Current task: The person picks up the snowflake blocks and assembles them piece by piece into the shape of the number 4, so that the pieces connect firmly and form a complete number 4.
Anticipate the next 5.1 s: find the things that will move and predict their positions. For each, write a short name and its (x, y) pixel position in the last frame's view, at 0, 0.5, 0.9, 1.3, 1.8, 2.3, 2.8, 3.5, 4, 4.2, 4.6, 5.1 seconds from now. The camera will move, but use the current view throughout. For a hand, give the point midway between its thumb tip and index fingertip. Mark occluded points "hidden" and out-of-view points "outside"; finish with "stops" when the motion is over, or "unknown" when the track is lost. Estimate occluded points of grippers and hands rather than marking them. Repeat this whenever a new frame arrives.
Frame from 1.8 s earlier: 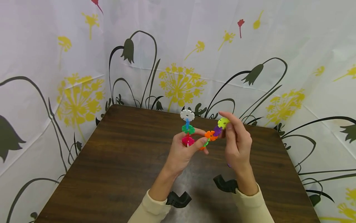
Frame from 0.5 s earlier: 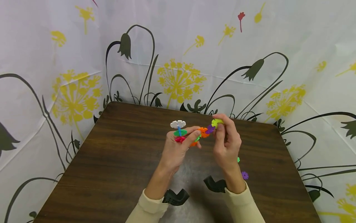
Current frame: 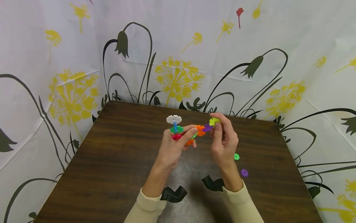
multicolored snowflake block assembly: (191, 134) (190, 133) (188, 132) (188, 133) (192, 132) (184, 129) (178, 126) (185, 129) (192, 136) (194, 137) (196, 136) (194, 133)
purple snowflake block: hidden (230, 158) (230, 158) (230, 158) (230, 158) (230, 158) (231, 157) (227, 139) (224, 142) (223, 142) (223, 141) (216, 137)
left hand: (190, 128) (189, 127) (179, 121) (180, 125) (190, 129) (184, 127) (179, 124) (187, 125) (193, 132) (194, 132) (196, 135) (193, 132)
right hand: (206, 119) (205, 117) (206, 115) (205, 115) (211, 116) (220, 141) (225, 156) (221, 142) (211, 141) (210, 142) (210, 143) (205, 139)

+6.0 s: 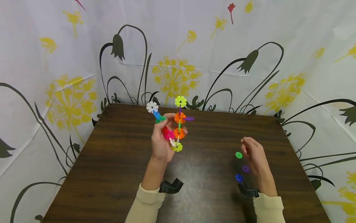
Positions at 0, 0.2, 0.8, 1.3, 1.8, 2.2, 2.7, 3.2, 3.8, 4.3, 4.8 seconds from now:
multicolored snowflake block assembly: (173, 126) (172, 126) (174, 127) (179, 129) (185, 132) (185, 132) (185, 132) (186, 132) (195, 136) (190, 136) (194, 144)
purple snowflake block: (190, 119) (188, 119) (194, 124) (199, 127) (204, 131) (204, 132) (203, 130) (203, 130) (213, 138) (206, 146) (208, 158)
green snowflake block: (239, 155) (239, 155) (237, 154) (228, 138) (220, 132) (214, 133) (212, 132) (211, 132) (219, 141) (209, 153) (210, 166)
blue snowflake block: (239, 178) (239, 178) (239, 178) (239, 178) (239, 178) (239, 178) (239, 178) (239, 178) (238, 179) (230, 151) (208, 138)
left hand: (165, 118) (167, 119) (175, 122) (180, 124) (185, 127) (184, 128) (186, 126) (184, 127) (193, 134) (188, 138) (192, 144)
right hand: (233, 140) (232, 149) (232, 154) (223, 140) (215, 135) (210, 136) (207, 136) (222, 162) (229, 177) (224, 150) (201, 133)

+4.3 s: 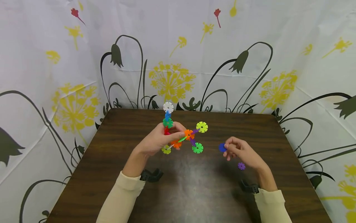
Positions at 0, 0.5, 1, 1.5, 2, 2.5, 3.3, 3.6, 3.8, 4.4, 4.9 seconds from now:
multicolored snowflake block assembly: (180, 134) (184, 141) (182, 142) (183, 141) (181, 138) (181, 136) (179, 127) (173, 127) (172, 127) (176, 129) (183, 130)
purple snowflake block: (194, 142) (194, 152) (192, 154) (190, 154) (187, 149) (186, 145) (191, 134) (183, 133) (180, 133) (182, 136) (189, 138)
green snowflake block: (197, 148) (197, 160) (194, 163) (191, 162) (188, 158) (187, 155) (194, 141) (185, 138) (181, 137) (182, 141) (189, 143)
blue snowflake block: (222, 148) (195, 134) (187, 135) (187, 135) (184, 131) (187, 129) (184, 120) (177, 122) (175, 122) (180, 125) (188, 127)
purple snowflake block: (241, 166) (241, 166) (241, 166) (241, 166) (241, 166) (241, 166) (241, 166) (241, 166) (241, 166) (237, 166) (212, 129)
left hand: (178, 135) (181, 141) (180, 142) (181, 140) (177, 137) (180, 134) (176, 127) (171, 128) (169, 127) (171, 131) (178, 133)
right hand: (217, 148) (190, 130) (182, 132) (183, 137) (179, 136) (180, 134) (204, 132) (232, 152) (236, 164) (230, 164) (207, 130)

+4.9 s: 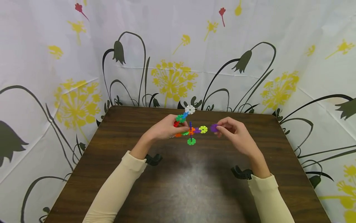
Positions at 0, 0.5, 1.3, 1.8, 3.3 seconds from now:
green snowflake block: (191, 142) (195, 145) (195, 144) (195, 147) (197, 147)
purple snowflake block: (215, 128) (195, 122) (194, 119) (193, 123) (189, 125)
right hand: (210, 128) (191, 120) (186, 126) (185, 128) (197, 133)

